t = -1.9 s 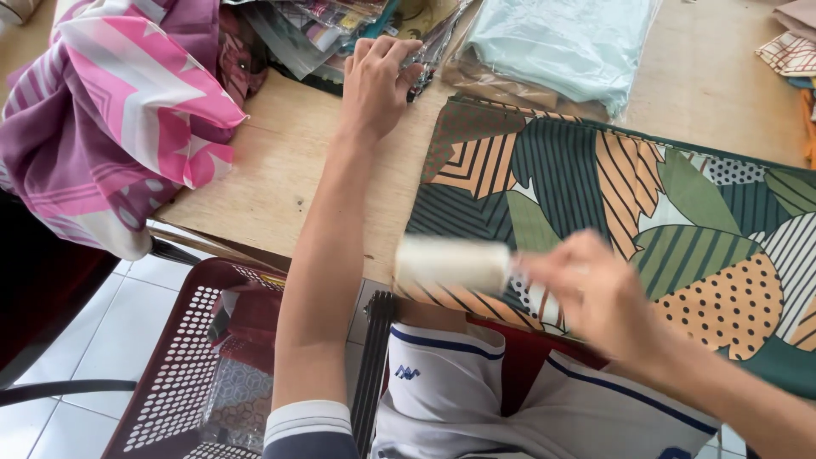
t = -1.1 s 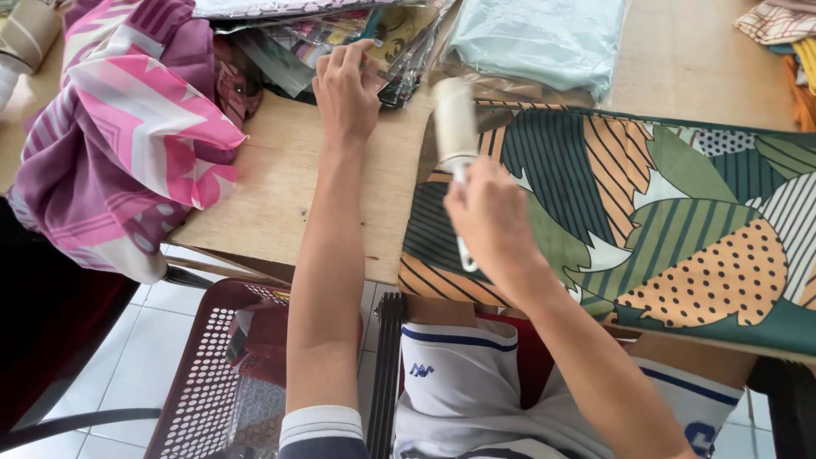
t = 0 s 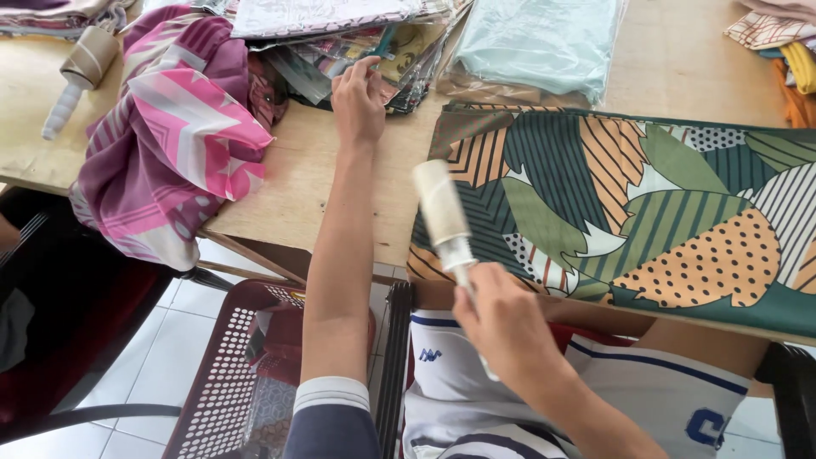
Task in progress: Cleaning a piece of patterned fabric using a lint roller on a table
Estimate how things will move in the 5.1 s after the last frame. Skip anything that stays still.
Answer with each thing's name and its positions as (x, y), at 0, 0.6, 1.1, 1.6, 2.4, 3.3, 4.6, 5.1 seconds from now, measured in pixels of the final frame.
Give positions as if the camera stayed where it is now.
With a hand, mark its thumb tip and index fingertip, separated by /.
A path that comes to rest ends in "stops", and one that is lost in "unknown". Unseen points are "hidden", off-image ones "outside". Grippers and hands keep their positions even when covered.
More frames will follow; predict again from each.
white-handled lint roller with cream roll: (444, 219) (421, 253) (463, 174) (474, 124) (448, 127) (437, 248) (466, 169) (471, 133)
left hand: (375, 71)/(378, 60) (372, 71)/(377, 58) (371, 70)/(378, 58) (394, 81)/(415, 61) (387, 91)/(415, 61) (371, 86)/(388, 62) (453, 97)/(443, 134) (415, 64)/(417, 85)
right hand: (459, 295)/(467, 290) (451, 330)/(463, 331) (464, 244)/(475, 234) (476, 190)/(485, 176) (454, 168)/(461, 163) (481, 316)/(481, 301) (471, 213)/(477, 209) (469, 176)/(476, 171)

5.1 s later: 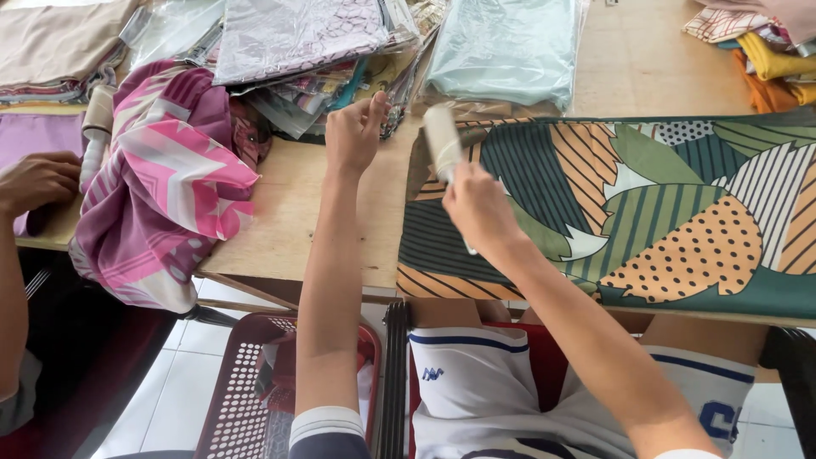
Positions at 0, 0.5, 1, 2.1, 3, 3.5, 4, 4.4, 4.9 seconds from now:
white-handled lint roller with cream roll: (446, 152) (440, 208) (474, 145) (525, 140) (623, 117) (667, 108) (721, 125) outside (782, 118)
left hand: (384, 94)/(390, 113) (375, 92)/(395, 118) (408, 107)/(429, 115) (430, 178)/(404, 99) (429, 180)/(404, 102) (429, 177)/(406, 100) (422, 178)/(402, 105) stops
right hand: (449, 193)/(456, 187) (463, 257)/(466, 250) (513, 185)/(509, 172) (567, 148)/(567, 138) (674, 124)/(670, 117) (714, 117)/(713, 109) (782, 133)/(779, 123) outside outside

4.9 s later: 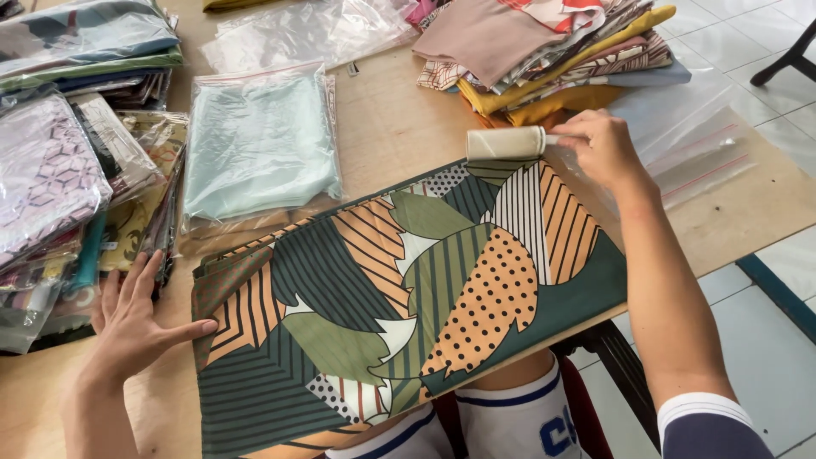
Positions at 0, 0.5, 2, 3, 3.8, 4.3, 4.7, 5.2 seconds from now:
white-handled lint roller with cream roll: (514, 143) (524, 145) (541, 174) (610, 244) (358, 241) (453, 201) (349, 294) (393, 304)
right hand: (557, 141)/(552, 128) (570, 145)/(565, 133) (572, 214)/(576, 207) (640, 300)/(644, 285) (372, 294)/(384, 285) (468, 249)/(474, 253) (379, 340)/(384, 338) (417, 359)/(423, 352)

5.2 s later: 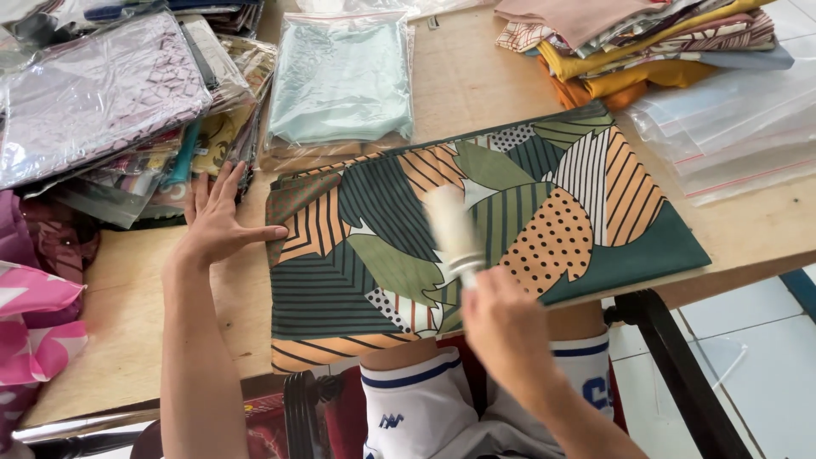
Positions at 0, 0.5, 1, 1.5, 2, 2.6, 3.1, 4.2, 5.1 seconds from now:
white-handled lint roller with cream roll: (455, 240) (542, 241) (569, 260) (488, 278) (429, 264) (413, 231) (399, 203) (614, 144) (695, 224)
right hand: (470, 293)/(477, 288) (550, 299)/(561, 299) (583, 324)/(589, 316) (518, 335)/(523, 327) (462, 323)/(469, 316) (439, 282)/(442, 283) (424, 247)/(430, 244) (626, 183)/(633, 193) (707, 282)/(718, 279)

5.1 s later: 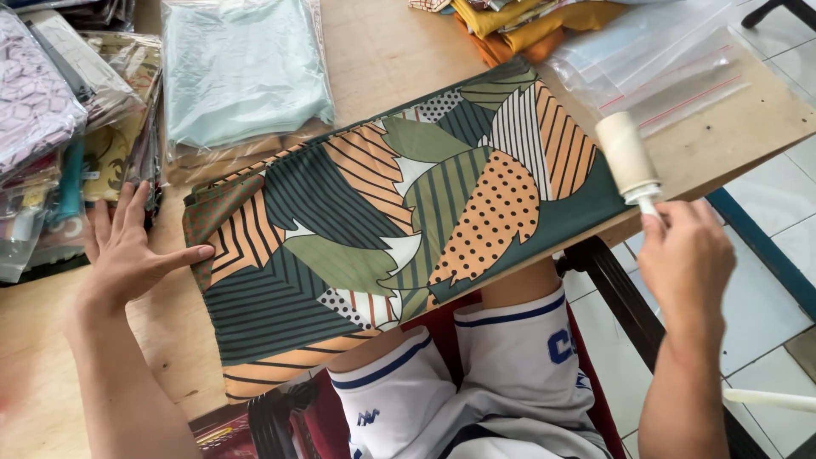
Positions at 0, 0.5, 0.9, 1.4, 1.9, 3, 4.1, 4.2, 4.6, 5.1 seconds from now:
white-handled lint roller with cream roll: (630, 166) (566, 136) (551, 74) (498, 102) (370, 158) (248, 240) (312, 347) (323, 275) (371, 259) (417, 295)
left hand: (212, 253)/(145, 182) (213, 252)/(148, 183) (213, 254)/(146, 182) (212, 251)/(144, 180) (217, 250)/(149, 182) (202, 233)/(137, 180) (204, 231)/(134, 180) (204, 231)/(133, 181) (203, 231)/(133, 181) (197, 228)/(132, 178)
right hand: (648, 221)/(656, 215) (606, 181)/(607, 167) (578, 112)/(581, 105) (525, 142)/(535, 133) (391, 215)/(398, 203) (306, 255)/(303, 244) (369, 309)/(357, 312) (384, 262)/(373, 261) (425, 246)/(414, 248) (468, 262)/(446, 260)

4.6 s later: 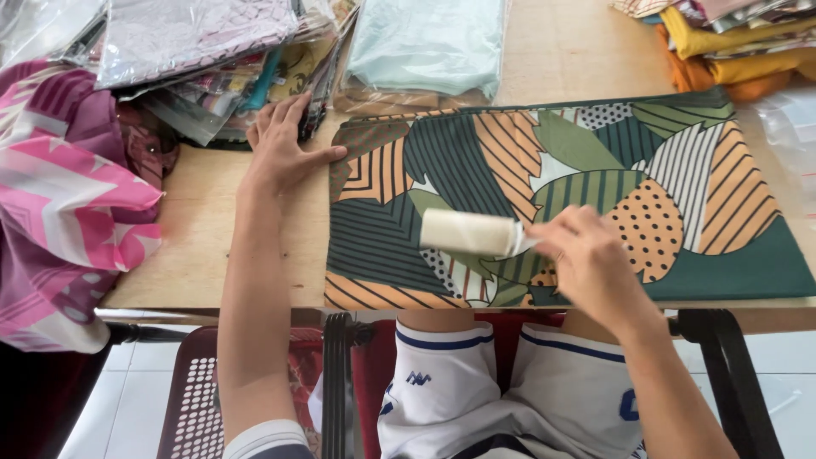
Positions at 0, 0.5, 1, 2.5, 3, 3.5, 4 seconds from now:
white-handled lint roller with cream roll: (481, 235) (513, 286) (607, 234) (755, 139) (727, 124) (481, 143) (718, 142)
right hand: (540, 243)/(527, 241) (578, 275)/(557, 264) (675, 245)/(659, 227) (769, 193)/(777, 188) (723, 167)/(741, 181) (487, 203)/(491, 199) (715, 185)/(723, 196)

